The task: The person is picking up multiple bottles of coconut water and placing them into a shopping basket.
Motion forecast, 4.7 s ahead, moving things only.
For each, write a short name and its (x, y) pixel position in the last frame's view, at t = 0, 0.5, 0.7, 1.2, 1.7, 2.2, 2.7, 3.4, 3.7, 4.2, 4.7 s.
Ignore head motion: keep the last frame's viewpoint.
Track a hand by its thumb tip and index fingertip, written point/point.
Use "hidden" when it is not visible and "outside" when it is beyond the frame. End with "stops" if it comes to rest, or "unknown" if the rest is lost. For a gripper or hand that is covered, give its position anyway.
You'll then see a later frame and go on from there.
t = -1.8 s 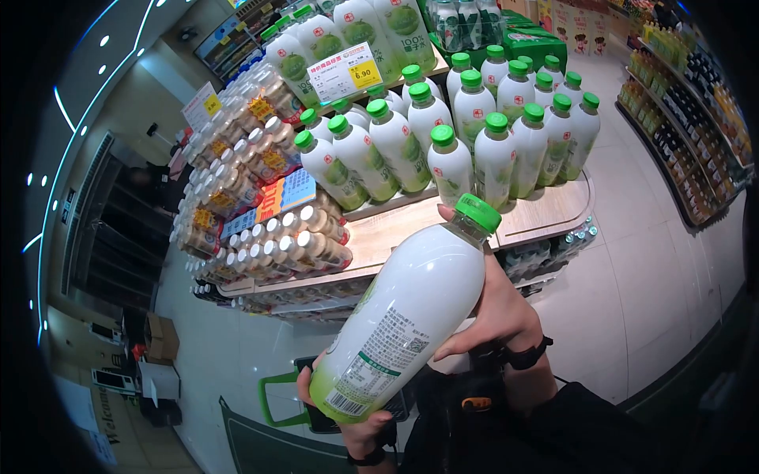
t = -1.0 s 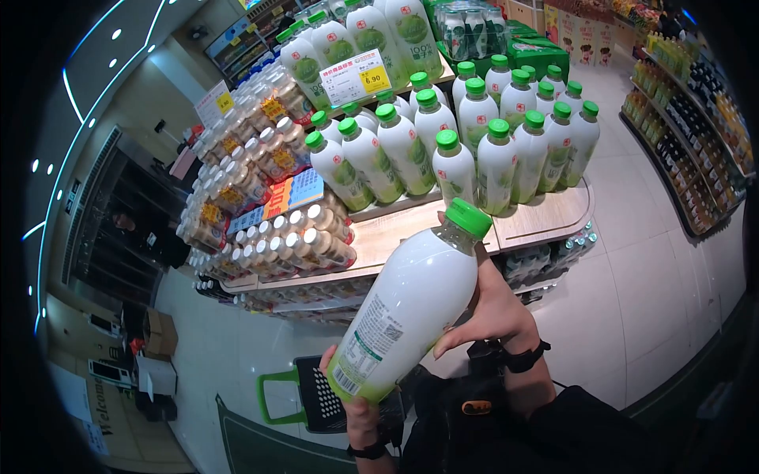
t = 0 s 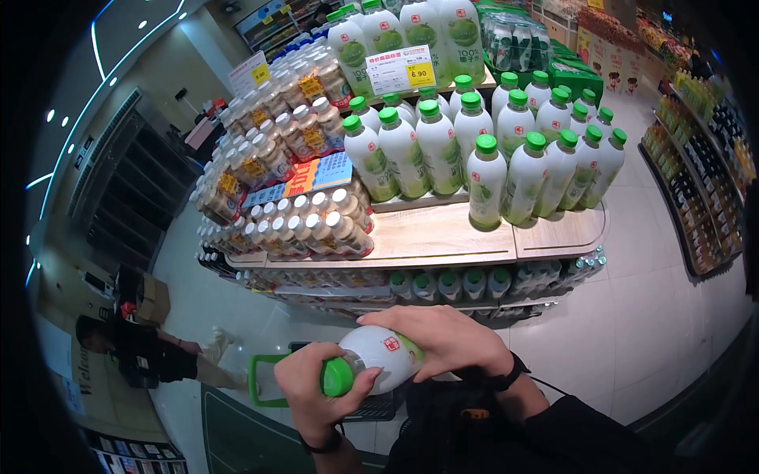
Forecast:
white coconut water bottle with green cap: (377, 359) (355, 365) (339, 376) (352, 416) (343, 408) (344, 385) (365, 375) (369, 373) (373, 374) (377, 376) (380, 378)
left hand: (375, 369)/(338, 354) (360, 354)/(337, 351) (350, 363)/(333, 362) (353, 413)/(342, 417) (348, 413)/(336, 417) (348, 388)/(339, 390) (368, 374)/(358, 377) (369, 370)/(365, 378) (374, 372)/(370, 381) (375, 373)/(381, 380) (382, 375)/(375, 379)
right hand: (413, 373)/(367, 318) (387, 374)/(348, 328) (375, 363)/(350, 317) (431, 320)/(424, 304) (486, 353)/(488, 350) (473, 386)/(487, 390) (462, 394)/(478, 399) (463, 394)/(479, 401) (469, 397)/(483, 402) (474, 402)/(485, 407) (464, 400)/(476, 405)

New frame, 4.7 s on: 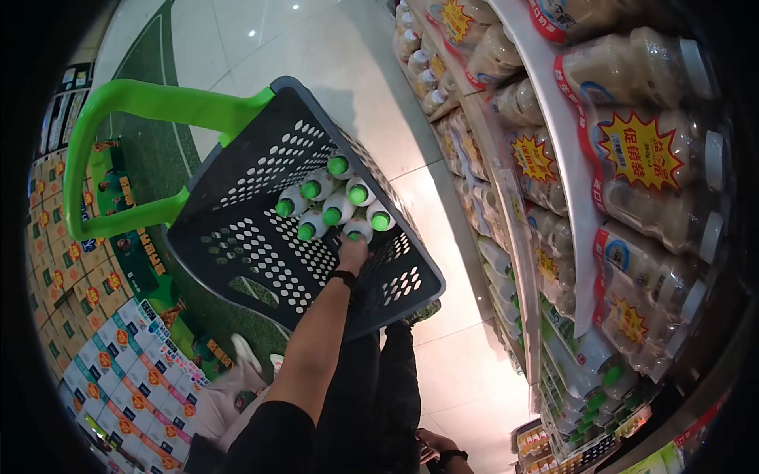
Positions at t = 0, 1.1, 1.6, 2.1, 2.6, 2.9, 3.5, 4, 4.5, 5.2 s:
white coconut water bottle with green cap: (357, 232) (360, 254) stops
left hand: (364, 237)/(348, 224) (430, 422)/(428, 418) outside unknown
right hand: (413, 431)/(411, 436) outside outside stops

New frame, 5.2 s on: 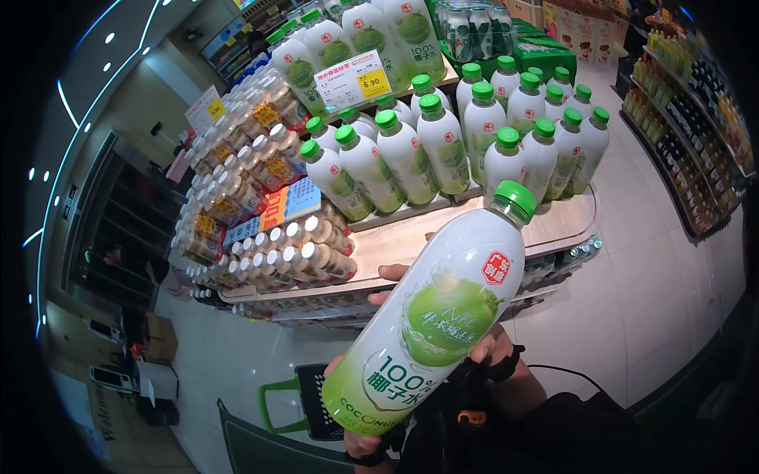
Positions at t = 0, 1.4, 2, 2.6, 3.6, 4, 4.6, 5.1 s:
white coconut water bottle with green cap: (429, 314) (408, 314) (444, 304) (431, 281) (362, 391) (335, 403) (328, 407) (363, 404)
left hand: (376, 430)/(334, 356) (359, 419)/(338, 366) (431, 432)/(360, 347) (431, 386)/(356, 375) (356, 414)/(313, 409) (309, 412)/(290, 414) (328, 410)/(318, 411) (366, 408)/(358, 409)
right hand: (479, 354)/(398, 254) (437, 379)/(410, 272) (466, 382)/(424, 291) (428, 389)/(406, 307) (406, 388)/(352, 346) (366, 405)/(324, 363) (407, 348)/(408, 329) (463, 379)/(473, 373)

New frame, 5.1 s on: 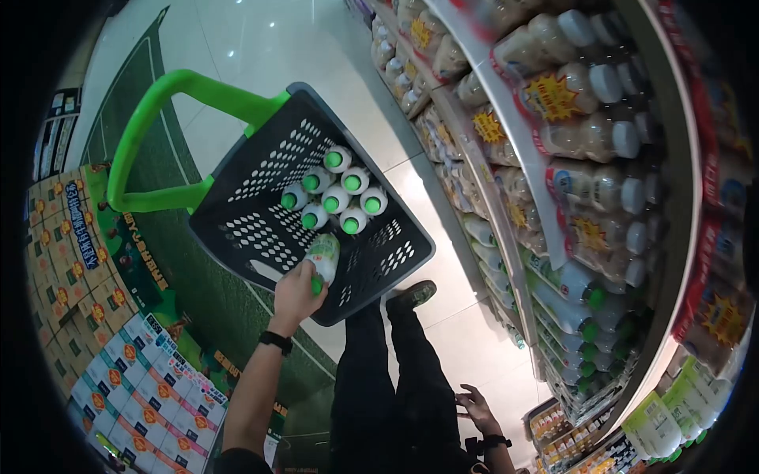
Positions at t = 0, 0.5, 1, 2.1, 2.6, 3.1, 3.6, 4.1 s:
white coconut water bottle with green cap: (320, 261) (327, 235) (332, 231) (330, 239) stops
white coconut water bottle with green cap: (652, 429) (652, 429) (652, 429) (652, 429) (652, 429) (652, 429) (664, 420) (667, 416)
left hand: (324, 282)/(310, 271) (329, 246)/(315, 236) (337, 237)/(321, 232) (358, 316)/(349, 305) (369, 393)/(362, 383) (389, 373)/(388, 368) (387, 379)/(386, 375) (365, 391)/(362, 387)
right hand: (457, 393)/(461, 385) (452, 384)/(454, 378) (447, 384)/(451, 380) (474, 403)/(476, 389) (552, 419)/(551, 410) outside unknown

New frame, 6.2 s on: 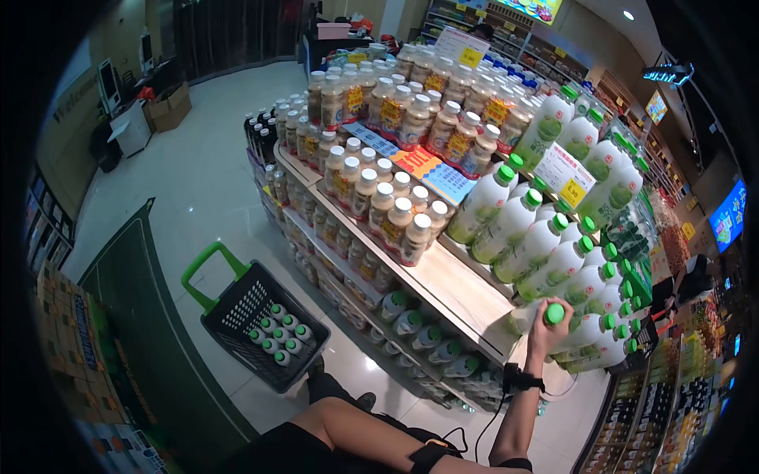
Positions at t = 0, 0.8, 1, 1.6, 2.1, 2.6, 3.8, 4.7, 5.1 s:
white coconut water bottle with green cap: (530, 318) (443, 363) (445, 369) (462, 388) (418, 339) (397, 337) (404, 366) (398, 299) (403, 295)
left hand: outside (369, 365)/(396, 324) (374, 402)/(378, 324) (429, 425)/(405, 321) (359, 406)/(312, 292) (328, 364)/(305, 252) (331, 369)/(310, 266) (328, 309)/(367, 314) (355, 300)/(362, 288)
right hand: (562, 322)/(570, 323) (561, 399)/(573, 381) (581, 396)/(567, 356) (546, 456)/(580, 378) (453, 398)/(492, 316) (412, 367)/(434, 281) unknown

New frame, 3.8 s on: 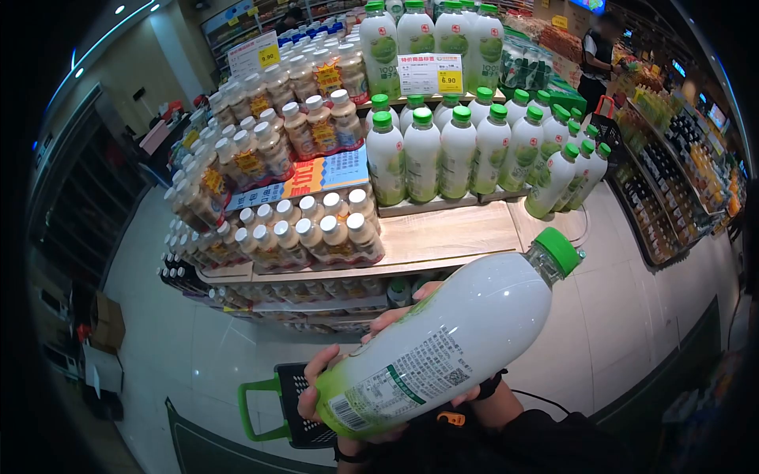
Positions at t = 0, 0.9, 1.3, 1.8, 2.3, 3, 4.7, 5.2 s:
white coconut water bottle with green cap: (445, 341) (390, 296) (385, 286) (339, 336) (334, 354) (326, 399) hidden hidden
left hand: (401, 416)/(301, 367) (349, 373)/(377, 335) (358, 346)/(353, 323) (295, 329)/(285, 324) (329, 346)/(316, 347) (328, 401)/(316, 402) unknown

